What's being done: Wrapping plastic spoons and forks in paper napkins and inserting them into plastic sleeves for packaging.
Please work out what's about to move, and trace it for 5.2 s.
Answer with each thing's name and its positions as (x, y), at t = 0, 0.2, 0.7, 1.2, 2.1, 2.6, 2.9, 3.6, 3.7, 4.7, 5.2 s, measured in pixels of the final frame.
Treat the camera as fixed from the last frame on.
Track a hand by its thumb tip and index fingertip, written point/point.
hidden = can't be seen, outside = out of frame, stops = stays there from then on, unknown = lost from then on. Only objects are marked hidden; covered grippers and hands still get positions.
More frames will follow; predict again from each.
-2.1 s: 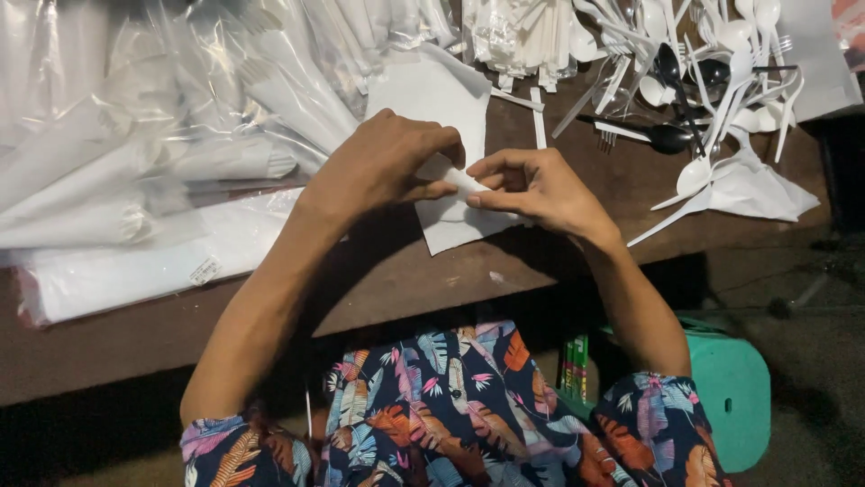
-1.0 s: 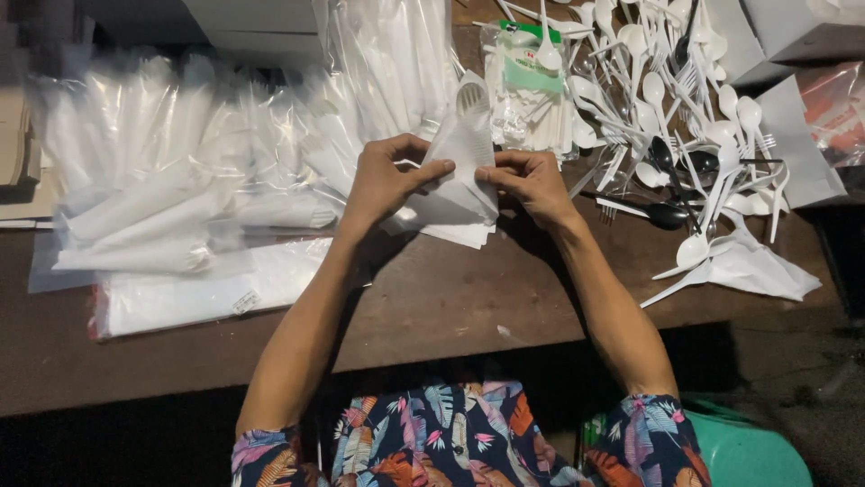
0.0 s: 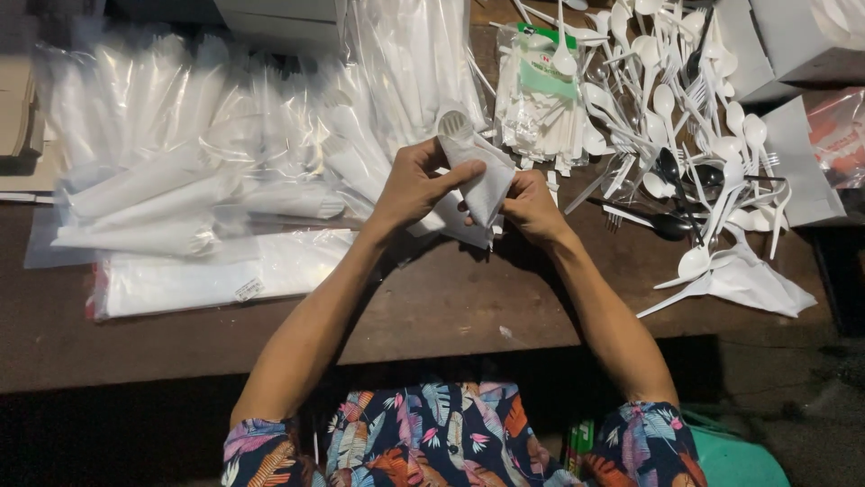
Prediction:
napkin-wrapped spoon and fork: (476, 173) (457, 156) (453, 152) (479, 178) (465, 170) (449, 164) (420, 146) (477, 226) (482, 265) stops
clear plastic sleeve: (387, 240) (387, 240) (387, 240) (387, 240) (387, 240) (387, 240) (387, 240) (387, 240) (387, 240) (337, 248) (297, 277)
left hand: (481, 170)/(475, 158) (464, 141)/(451, 145) (457, 137)/(444, 142) (497, 176)/(484, 151) (486, 167)/(457, 134) (467, 156)/(439, 126) (432, 127)/(401, 111) (456, 156)/(429, 127) (459, 156)/(434, 135) (372, 119)/(368, 111) (340, 282)/(327, 251)
right hand: (475, 214)/(472, 197) (514, 155)/(479, 158) (493, 162)/(488, 166) (497, 165)/(517, 143) (463, 203)/(460, 198) (459, 198)/(458, 226) (467, 228)/(456, 221) (489, 236)/(485, 228) (498, 271)/(492, 270) (386, 276)/(383, 257) (371, 268)/(374, 259)

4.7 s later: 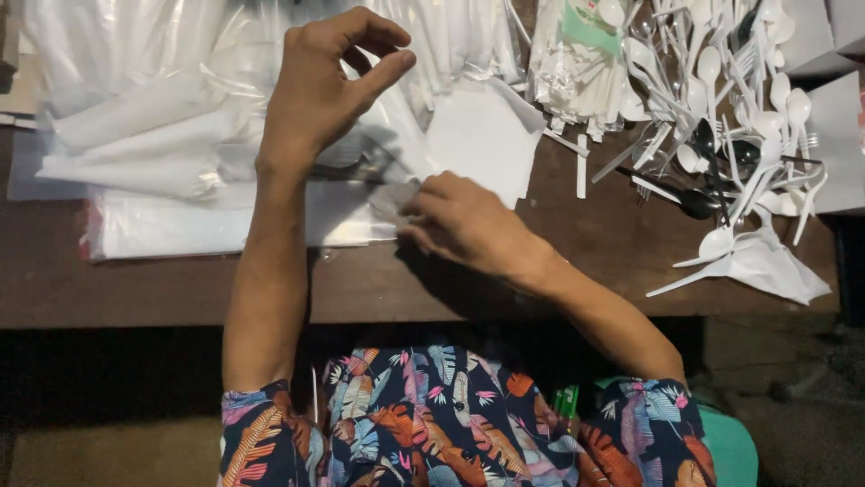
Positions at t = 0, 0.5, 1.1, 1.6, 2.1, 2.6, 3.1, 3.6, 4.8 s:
napkin-wrapped spoon and fork: (508, 233) (508, 235) (508, 235) (508, 235) (508, 235) (508, 235) (508, 235) (502, 230) (728, 75)
clear plastic sleeve: (365, 200) (326, 227) (413, 178) (529, 172) (523, 164) (507, 179) (497, 179) (482, 150) (488, 157)
left hand: (411, 55)/(407, 45) (363, 238)/(349, 203) (470, 152)/(458, 119) (553, 180)/(552, 129) (529, 165)/(536, 154) (526, 169)/(538, 161) (529, 162)/(538, 153) (510, 131)/(507, 120) (516, 152)/(517, 133)
right hand: (408, 235)/(405, 214) (390, 225)/(394, 215) (504, 114)/(513, 101) (574, 169)/(593, 159) (623, 143)/(597, 144) (569, 179)/(557, 167) (536, 175)/(543, 165) (511, 228)/(512, 203) (730, 92)/(725, 75)

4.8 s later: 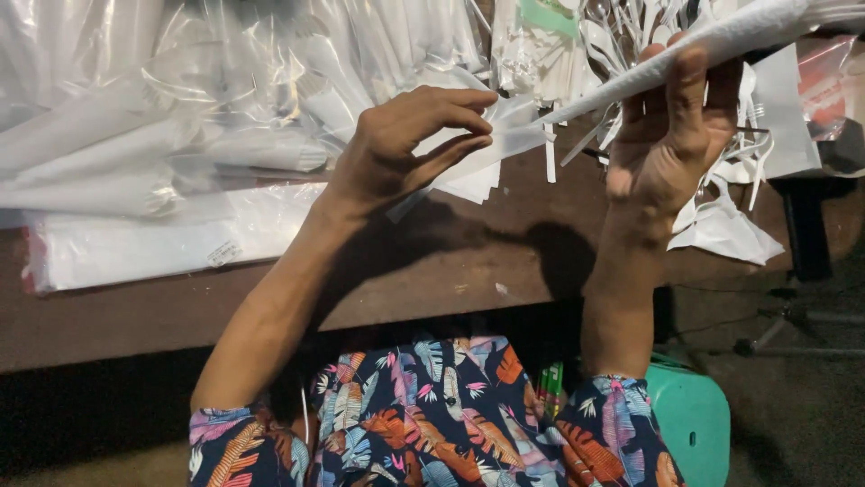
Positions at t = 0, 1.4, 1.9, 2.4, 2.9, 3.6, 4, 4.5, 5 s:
napkin-wrapped spoon and fork: (683, 58) (571, 62) (505, 105) (454, 144) (442, 151) (429, 179) (428, 201) (428, 208) (430, 209)
clear plastic sleeve: (459, 156) (451, 148) (445, 149) (449, 147) (444, 149) (442, 168) (450, 182) (458, 186) (460, 187)
paper-wrapped toothpick: hidden hidden hidden hidden hidden hidden hidden (557, 127) (618, 121)
left hand: (486, 147)/(486, 128) (487, 151)/(485, 122) (480, 155)/(481, 123) (486, 150)/(480, 110) (486, 152)/(477, 110) (505, 164)/(491, 104) (496, 155)/(490, 101) (499, 179)/(497, 134) (498, 179)/(498, 140)
right hand: (686, 75)/(679, 58) (548, 91)/(569, 71) (534, 115)/(537, 57) (518, 108)/(529, 89) (496, 138)/(491, 126) (474, 183)/(462, 167) (533, 136)/(523, 140) (552, 135)/(555, 127) (681, 125)/(679, 116)

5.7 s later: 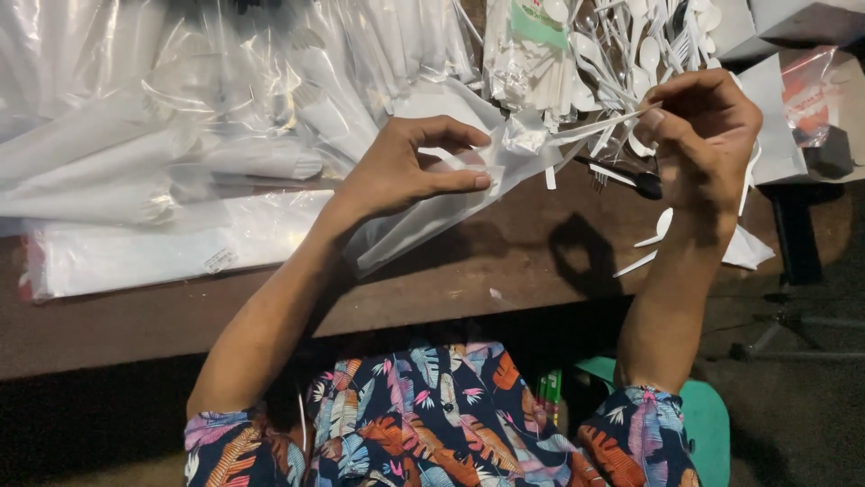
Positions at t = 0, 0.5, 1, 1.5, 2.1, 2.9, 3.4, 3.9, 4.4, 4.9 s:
napkin-wrapped spoon and fork: (427, 216) (439, 228) (444, 220) (458, 214) (513, 180) (514, 173) (522, 148) (511, 81) (398, 40) (436, 29)
clear plastic sleeve: (453, 196) (449, 210) (458, 200) (471, 194) (533, 162) (539, 144) (535, 112) (513, 63) (397, 29) (436, 24)
paper-wrapped toothpick: (595, 127) (497, 161) hidden hidden hidden hidden hidden hidden hidden hidden
left hand: (486, 185)/(488, 147) (493, 193)/(491, 153) (494, 178)/(495, 146) (499, 181)/(501, 138) (506, 222)/(513, 165) (512, 215)/(500, 193) (519, 213)/(506, 203) (495, 212)/(473, 205) (479, 231)/(474, 213) (465, 200)/(458, 174)
right hand: (643, 115)/(658, 98) (511, 154)/(512, 136) (572, 108)/(513, 128) (494, 176)/(472, 167) (550, 165)/(547, 150) (538, 126)/(556, 125) (511, 173)/(519, 158) (499, 110)/(504, 117) (385, 35)/(400, 33) (468, 86)/(471, 79)

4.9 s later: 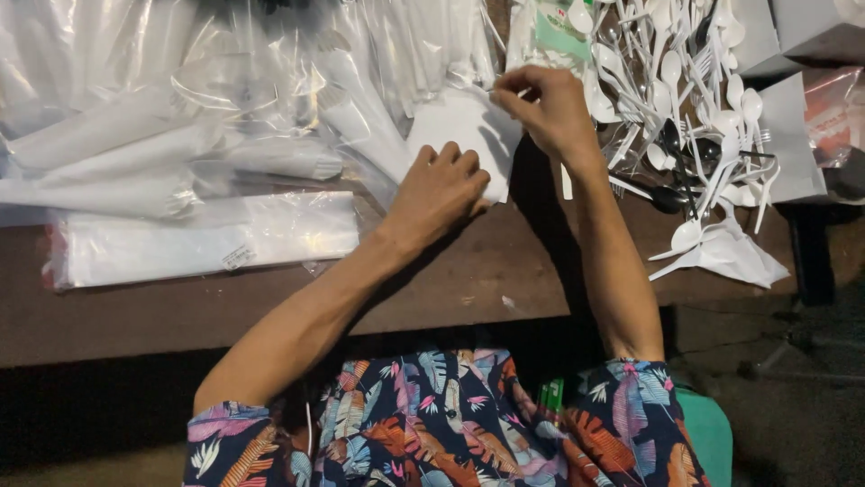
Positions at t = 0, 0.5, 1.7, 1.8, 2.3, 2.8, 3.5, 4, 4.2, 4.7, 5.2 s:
white paper napkin: (462, 135) (490, 138) (560, 230) (560, 227) (519, 258) (486, 248) stops
white plastic spoon: hidden hidden hidden hidden hidden hidden hidden hidden (769, 106) (708, 81) (590, 78)
clear plastic fork: hidden hidden hidden hidden hidden hidden hidden hidden (703, 93) (743, 40) (589, 68)
left hand: (485, 206)/(478, 180) (491, 166)/(480, 165) (489, 174)/(490, 136) (487, 171)/(486, 134) (485, 165)/(477, 125) (503, 169)/(491, 144) (634, 93)/(662, 80) (674, 108)/(675, 102) (695, 102)/(696, 97) (751, 4)/(732, 8) (585, 27)/(572, 9)
right hand: (494, 93)/(497, 86) (520, 107)/(520, 98) (585, 227)/(596, 202) (579, 225)/(609, 190) (520, 301)/(532, 256) (574, 223)/(578, 200) (687, 111)/(689, 112) (755, 96)/(766, 97) (767, 98)/(773, 96) (718, 77)/(706, 72) (600, 109)/(589, 104)

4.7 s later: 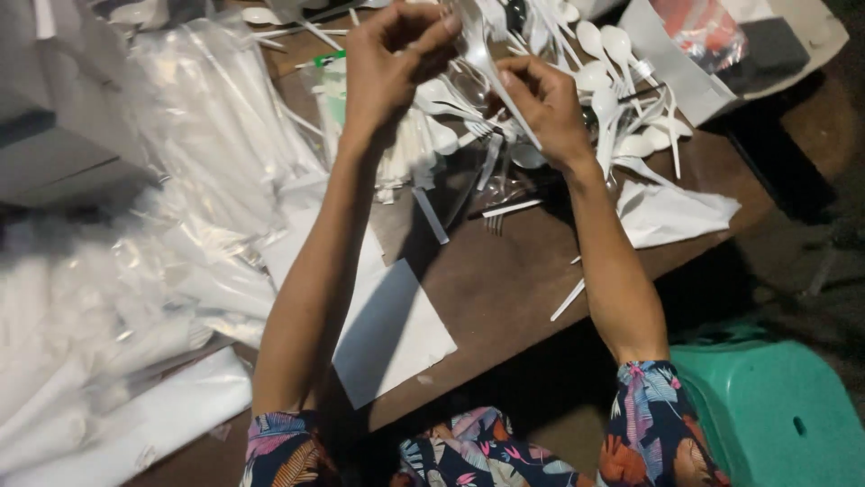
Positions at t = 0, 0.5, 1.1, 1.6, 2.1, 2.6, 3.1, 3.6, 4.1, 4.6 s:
white paper napkin: (385, 333) (385, 333) (385, 333) (385, 333) (379, 318) (376, 333) (384, 333) (389, 332) (376, 292) (342, 294)
white plastic spoon: (497, 84) (341, 165) (327, 301) (365, 322) (367, 312) (334, 309) (340, 297) (347, 285) (354, 272) (323, 263)
clear plastic fork: (478, 47) (334, 157) (322, 300) (360, 321) (363, 312) (330, 310) (336, 297) (342, 283) (349, 268) (319, 260)
left hand: (456, 19)/(450, 26) (288, 138)/(274, 126) (292, 279)/(294, 266) (323, 299)/(323, 291) (322, 300)/(318, 293) (325, 305)/(317, 296) (366, 318)/(349, 289) (368, 317)/(360, 299) (334, 304)/(274, 225) (331, 288)/(322, 261)
right hand: (501, 78)/(493, 75) (377, 180)/(372, 176) (360, 321)/(351, 300) (390, 299)/(395, 275) (386, 284)/(391, 269) (389, 348)/(374, 343) (392, 342)/(383, 326) (385, 324)/(385, 307) (376, 304)/(379, 294) (378, 299)/(374, 294)

